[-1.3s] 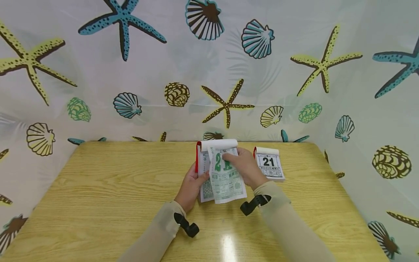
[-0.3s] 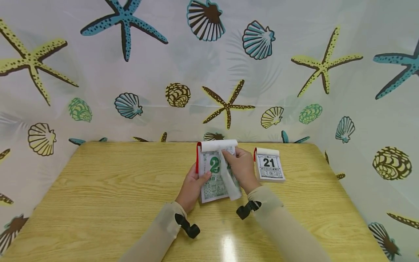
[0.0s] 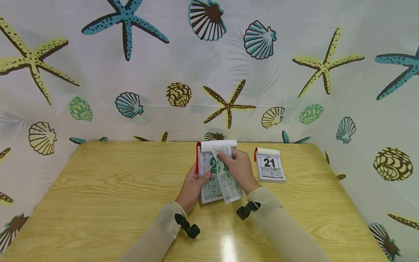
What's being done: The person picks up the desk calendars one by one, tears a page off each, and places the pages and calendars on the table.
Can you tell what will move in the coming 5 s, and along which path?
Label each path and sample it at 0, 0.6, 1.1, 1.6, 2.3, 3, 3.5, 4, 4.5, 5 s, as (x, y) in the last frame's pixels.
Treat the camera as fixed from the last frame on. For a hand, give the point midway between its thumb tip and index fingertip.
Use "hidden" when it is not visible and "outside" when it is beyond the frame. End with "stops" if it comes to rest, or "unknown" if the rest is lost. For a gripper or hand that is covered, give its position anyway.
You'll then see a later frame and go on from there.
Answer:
large green-print tear-off calendar: (213, 171) (206, 170) (188, 167) (173, 166) (169, 167) (169, 167) (169, 166) (169, 166) (169, 166) (163, 163)
green 21 calendar page: (227, 175) (233, 176) (233, 177) (229, 173) (227, 175) (226, 175) (228, 174) (227, 173) (217, 169) (209, 164)
left hand: (199, 161) (192, 159) (172, 155) (159, 155) (163, 162) (173, 172) (173, 172) (173, 172) (173, 171) (167, 168)
right hand: (206, 151) (218, 152) (222, 153) (218, 154) (215, 172) (213, 183) (213, 183) (210, 182) (201, 177) (195, 175)

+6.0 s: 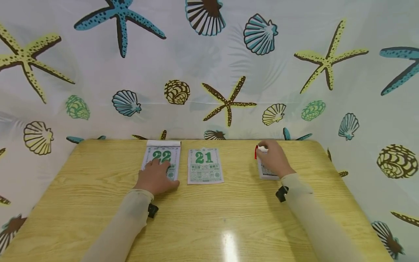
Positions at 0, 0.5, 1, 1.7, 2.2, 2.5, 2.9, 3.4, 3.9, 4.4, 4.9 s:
small black-print tear-off calendar: (268, 164) (271, 163) (271, 163) (255, 156) (230, 163) (222, 167) (218, 171) (210, 165) stops
black 21 calendar page: (268, 168) (268, 168) (271, 165) (256, 159) (232, 169) (223, 172) (218, 176) (208, 171) stops
left hand: (167, 168) (166, 169) (167, 167) (180, 157) (196, 150) (194, 149) (195, 152) (189, 150) stops
right hand: (241, 146) (260, 144) (259, 148) (248, 139) (224, 141) (217, 143) (213, 146) (199, 165) (188, 180) (191, 178) (191, 175)

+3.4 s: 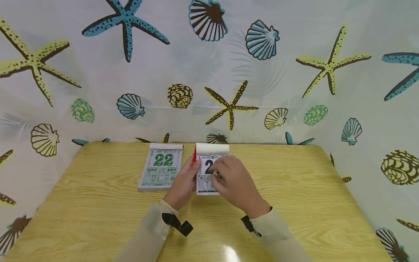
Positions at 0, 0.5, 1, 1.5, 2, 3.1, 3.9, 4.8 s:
small black-print tear-off calendar: (212, 168) (212, 169) (210, 169) (212, 171) (210, 170) (215, 174) stops
black 21 calendar page: (210, 173) (211, 174) (210, 173) (210, 176) (206, 170) (214, 170) (228, 172) (240, 170)
left hand: (191, 153) (190, 152) (190, 153) (189, 153) (192, 155) (197, 160) stops
right hand: (201, 167) (190, 183) (193, 181) (193, 177) (197, 166) (202, 175) (215, 168) (235, 162)

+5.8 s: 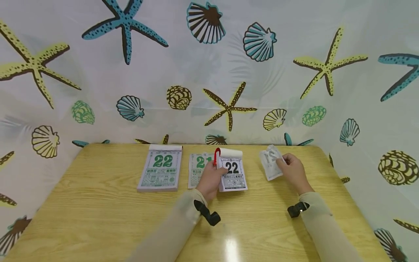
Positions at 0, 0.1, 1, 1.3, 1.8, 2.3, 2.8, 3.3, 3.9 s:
small black-print tear-off calendar: (231, 170) (235, 169) (247, 173) (246, 174) (245, 175) (247, 171) (247, 171) (247, 171) hidden
black 21 calendar page: (272, 162) (271, 163) (270, 164) (271, 166) (272, 167) (277, 165) (282, 157) hidden hidden
left hand: (212, 160) (214, 160) (226, 164) (229, 171) (229, 181) (230, 177) stops
right hand: (260, 157) (260, 157) (259, 158) (260, 158) (259, 159) (262, 154) (266, 153) (272, 149) unknown

